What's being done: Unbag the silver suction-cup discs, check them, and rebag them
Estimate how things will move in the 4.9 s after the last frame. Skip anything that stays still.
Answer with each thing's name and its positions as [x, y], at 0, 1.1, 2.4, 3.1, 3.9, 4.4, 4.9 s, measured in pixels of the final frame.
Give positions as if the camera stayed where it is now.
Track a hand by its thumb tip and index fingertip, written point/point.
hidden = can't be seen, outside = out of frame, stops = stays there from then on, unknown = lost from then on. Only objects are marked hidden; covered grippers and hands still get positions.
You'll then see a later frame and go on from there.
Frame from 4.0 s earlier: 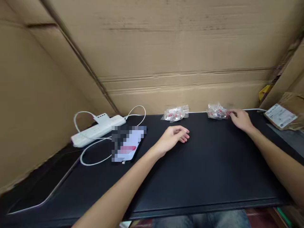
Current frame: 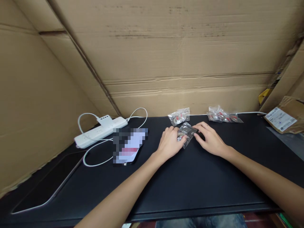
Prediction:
clear plastic bag: [187, 133] [185, 128] [175, 134] [171, 130] stops
silver disc with red loop: [186, 132] [189, 133] [201, 130] [194, 137] [187, 133] [190, 135] [192, 137]
silver disc with red loop: [186, 132] [189, 133] [202, 131] [196, 138] [202, 131] [203, 133] hidden
left hand: [186, 136]/[181, 132] [185, 124]/[182, 125] [172, 134]/[168, 136] [196, 137]/[198, 134] [191, 132]/[189, 133] [194, 136]/[192, 134] [196, 141]/[196, 136]
right hand: [196, 133]/[191, 128] [194, 137]/[193, 136] [199, 129]/[201, 131] [192, 138]/[193, 138] [201, 136]/[199, 135] [199, 134]/[195, 132] [197, 136]/[194, 137]

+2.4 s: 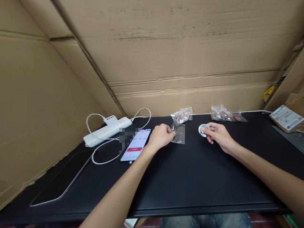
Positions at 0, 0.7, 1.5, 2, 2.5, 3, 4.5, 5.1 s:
silver disc with red loop: [204, 130] [196, 136] [189, 132] [192, 134] [195, 136] [196, 135] [194, 133] [195, 133]
silver disc with red loop: [205, 130] [198, 137] [205, 130] [205, 132] hidden hidden hidden hidden
left hand: [175, 133]/[171, 136] [199, 137]/[200, 134] [194, 132]/[191, 132] [196, 136]/[195, 133] [199, 141]/[199, 135] [202, 141]/[202, 128] [195, 134]/[197, 124] [197, 139]/[199, 125]
right hand: [201, 128]/[203, 131] [194, 137]/[195, 137] [204, 135]/[201, 135] [201, 133]/[197, 131] [200, 135]/[197, 136] [199, 136]/[198, 137] [199, 131]/[199, 130] [199, 135]/[197, 135]

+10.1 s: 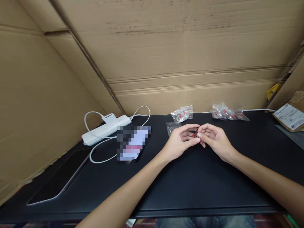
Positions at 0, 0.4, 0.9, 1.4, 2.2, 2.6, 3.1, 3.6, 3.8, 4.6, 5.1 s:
silver disc with red loop: [197, 133] [197, 132] [197, 133] [186, 125] [189, 140] stops
silver disc with red loop: hidden hidden hidden [205, 129] [206, 132] [205, 134] [202, 132] [197, 134] [198, 136] [195, 130] [196, 133]
left hand: [201, 141]/[200, 127] [200, 141]/[200, 127] [201, 142]/[200, 128] [189, 125]/[190, 117] [191, 136]/[195, 135] [191, 136]/[195, 135] [201, 141]/[198, 126] [203, 143]/[201, 128] [205, 147]/[202, 130] [199, 137]/[198, 124] [201, 140]/[201, 126]
right hand: [197, 134]/[199, 133] [196, 135]/[199, 133] [197, 136]/[198, 134] [202, 131]/[201, 125] [207, 133]/[204, 135] [207, 135]/[205, 138] [201, 133]/[202, 133] [199, 137]/[200, 140] [199, 139]/[200, 141] [200, 131]/[201, 139] [199, 135]/[197, 133]

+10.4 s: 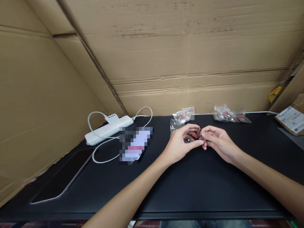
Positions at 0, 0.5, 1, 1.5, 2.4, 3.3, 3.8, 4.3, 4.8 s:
silver disc with red loop: [189, 141] [189, 141] [189, 141] [189, 141] [190, 133] [198, 138] [196, 137] [198, 137] [200, 135]
silver disc with red loop: [199, 134] [199, 136] [198, 132] [207, 128] [207, 130] [213, 119] [196, 134] [199, 134] [203, 134]
left hand: [204, 142]/[201, 128] [204, 144]/[202, 130] [202, 140]/[200, 126] [189, 134]/[188, 133] [194, 133]/[193, 132] [191, 129]/[198, 135] [193, 136]/[198, 134] [197, 133]/[200, 134] [198, 133]/[202, 134]
right hand: [202, 133]/[202, 135] [199, 137]/[201, 138] [201, 133]/[201, 136] [206, 130]/[208, 129] [206, 126]/[206, 130] [216, 123]/[210, 115] [197, 151]/[190, 132] [200, 140]/[192, 130] [199, 141]/[197, 126]

